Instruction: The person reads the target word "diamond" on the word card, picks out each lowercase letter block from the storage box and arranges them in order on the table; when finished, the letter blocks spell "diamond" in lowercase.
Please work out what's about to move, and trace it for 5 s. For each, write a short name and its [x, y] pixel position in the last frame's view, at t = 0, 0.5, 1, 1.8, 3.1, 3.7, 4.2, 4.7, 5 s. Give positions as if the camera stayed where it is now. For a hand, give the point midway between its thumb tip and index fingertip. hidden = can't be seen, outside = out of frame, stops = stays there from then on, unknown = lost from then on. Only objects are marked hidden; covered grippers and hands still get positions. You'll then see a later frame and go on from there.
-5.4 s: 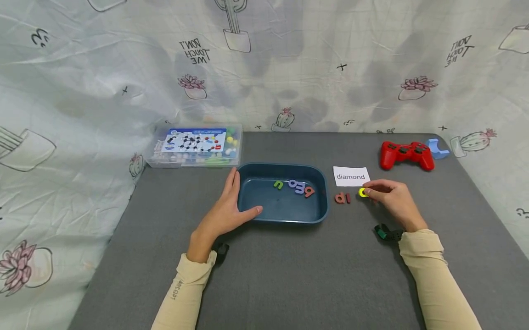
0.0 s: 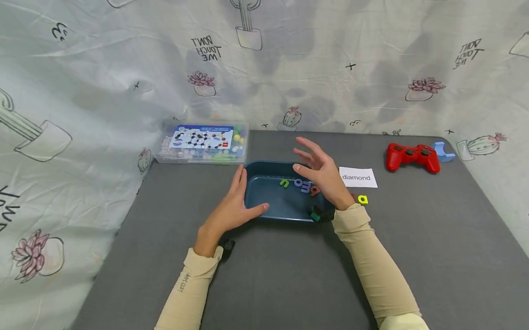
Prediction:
purple letter m block: [306, 187] [306, 187] [301, 190] [295, 195] [289, 194] [286, 190] [301, 159] [314, 157] [322, 160]
right hand: [295, 152] [290, 172] [292, 179] [289, 201] [284, 198] [281, 188] [297, 152] [313, 148] [321, 152]

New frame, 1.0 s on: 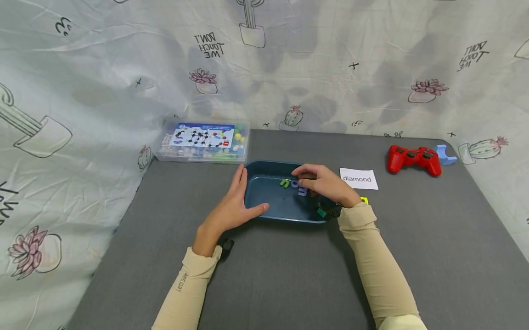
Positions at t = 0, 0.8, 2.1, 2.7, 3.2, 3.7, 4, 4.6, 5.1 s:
purple letter m block: [303, 191] [296, 195] [290, 194] [288, 190] [303, 159] [317, 157] [324, 160] [341, 162] [354, 167]
right hand: [293, 179] [290, 202] [285, 198] [283, 188] [300, 152] [316, 148] [324, 152] [339, 160] [355, 164]

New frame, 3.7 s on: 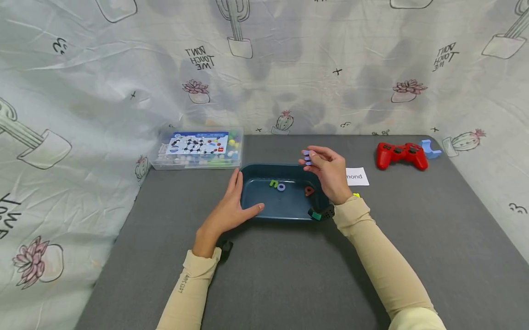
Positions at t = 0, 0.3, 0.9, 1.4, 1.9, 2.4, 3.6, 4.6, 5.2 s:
purple letter m block: [308, 158] [315, 160] [330, 161] [342, 166] [357, 167] [369, 168] [367, 195] stops
right hand: [306, 149] [314, 152] [329, 160] [344, 163] [360, 165] [369, 169] [370, 192] [368, 196] [367, 197]

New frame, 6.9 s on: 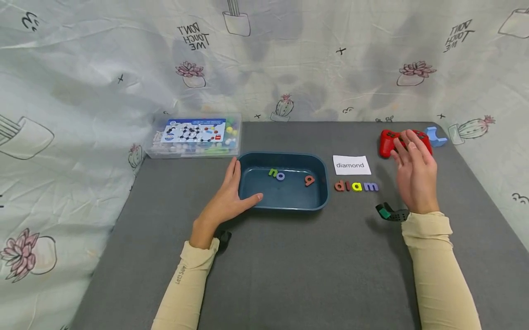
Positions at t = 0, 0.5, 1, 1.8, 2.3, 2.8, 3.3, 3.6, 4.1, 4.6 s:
right hand: [409, 135] [394, 116] [356, 107] [290, 134] [277, 157] [274, 174] [274, 186] [274, 191] [275, 192] [279, 188]

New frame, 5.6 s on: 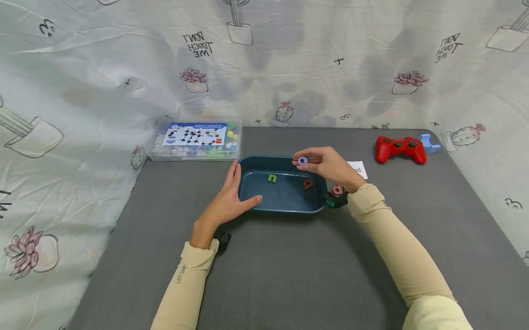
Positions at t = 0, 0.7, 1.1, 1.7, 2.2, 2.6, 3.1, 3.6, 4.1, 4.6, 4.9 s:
purple letter o block: [303, 161] [337, 167] [350, 172] [372, 176] [381, 180] [383, 186] [381, 190] stops
right hand: [295, 163] [331, 166] [348, 171] [369, 176] [379, 181] [382, 188] [380, 192] [379, 191] [380, 190] [385, 184] [398, 163]

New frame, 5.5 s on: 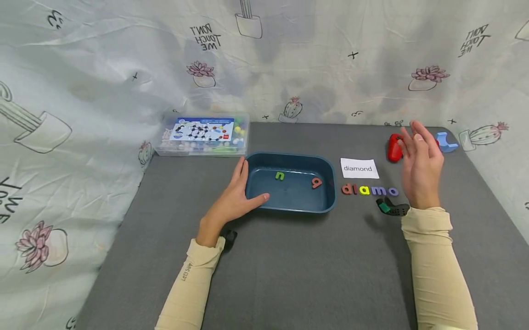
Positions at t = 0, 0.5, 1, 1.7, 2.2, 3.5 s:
right hand: [416, 127] [381, 109] [325, 112] [273, 152] [271, 177] [281, 186]

